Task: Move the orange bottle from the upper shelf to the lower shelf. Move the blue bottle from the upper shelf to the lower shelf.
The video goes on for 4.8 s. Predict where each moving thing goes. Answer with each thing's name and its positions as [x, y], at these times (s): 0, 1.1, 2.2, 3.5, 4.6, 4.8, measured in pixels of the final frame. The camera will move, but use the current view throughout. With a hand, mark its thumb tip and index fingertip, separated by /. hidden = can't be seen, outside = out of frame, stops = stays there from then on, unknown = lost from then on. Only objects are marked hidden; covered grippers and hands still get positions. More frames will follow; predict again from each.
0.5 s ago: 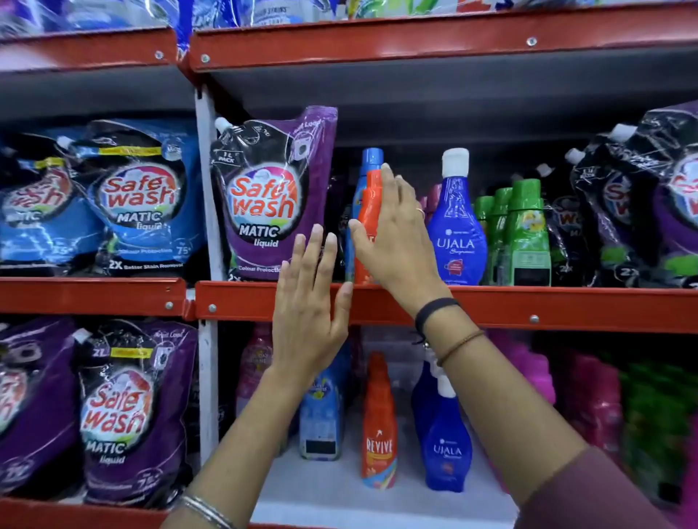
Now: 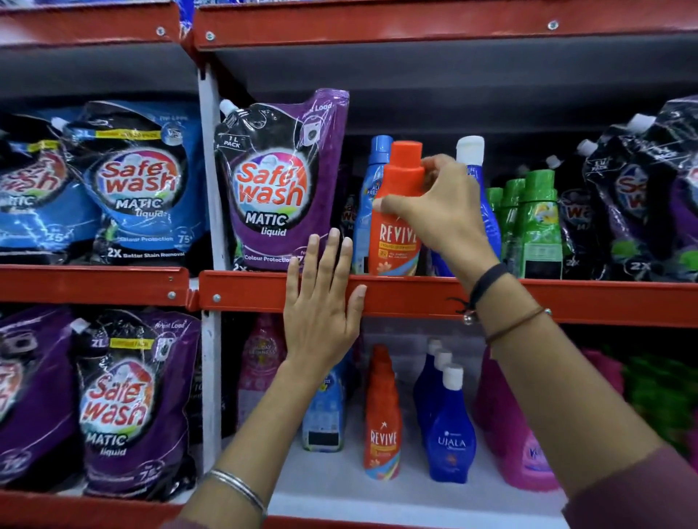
orange Revive bottle: [397, 213] [401, 442] [391, 463] stops
blue Ujala bottle: [478, 213] [478, 213] [478, 213] [535, 279] [459, 460] [462, 458]
left hand: [359, 282]/[344, 238] [367, 297]/[355, 255] [376, 305]/[360, 262] [430, 305]/[414, 260] stops
right hand: [371, 196]/[408, 169] [386, 433]/[410, 395] [412, 392]/[426, 369] [520, 272]/[529, 246] [450, 461]/[456, 427] [455, 459]/[458, 425]

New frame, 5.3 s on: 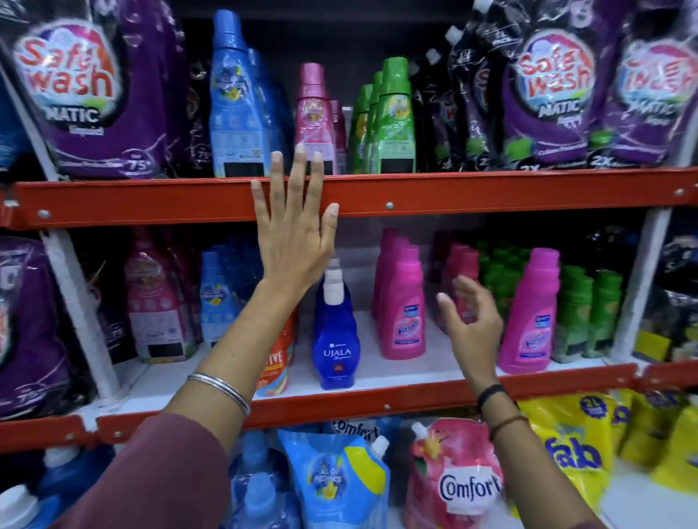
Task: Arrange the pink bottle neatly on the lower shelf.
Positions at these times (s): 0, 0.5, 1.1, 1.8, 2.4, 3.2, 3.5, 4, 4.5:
pink Vanish bottle: [531, 312] [531, 312] [452, 302] [410, 316] stops
left hand: [330, 201]/[312, 154] [332, 204]/[314, 157] [333, 199]/[314, 154] [332, 200]/[313, 155] [414, 329]/[395, 297] [396, 334]/[394, 315] [379, 347]/[376, 323] [315, 339]/[320, 322] [314, 340]/[321, 322]
right hand: [440, 298]/[455, 279] [508, 324]/[550, 312] [423, 312]/[467, 300] [385, 326]/[431, 317] [453, 327]/[445, 318] [467, 327]/[434, 322] [456, 339]/[440, 322] [377, 328]/[348, 330] [374, 333]/[359, 326]

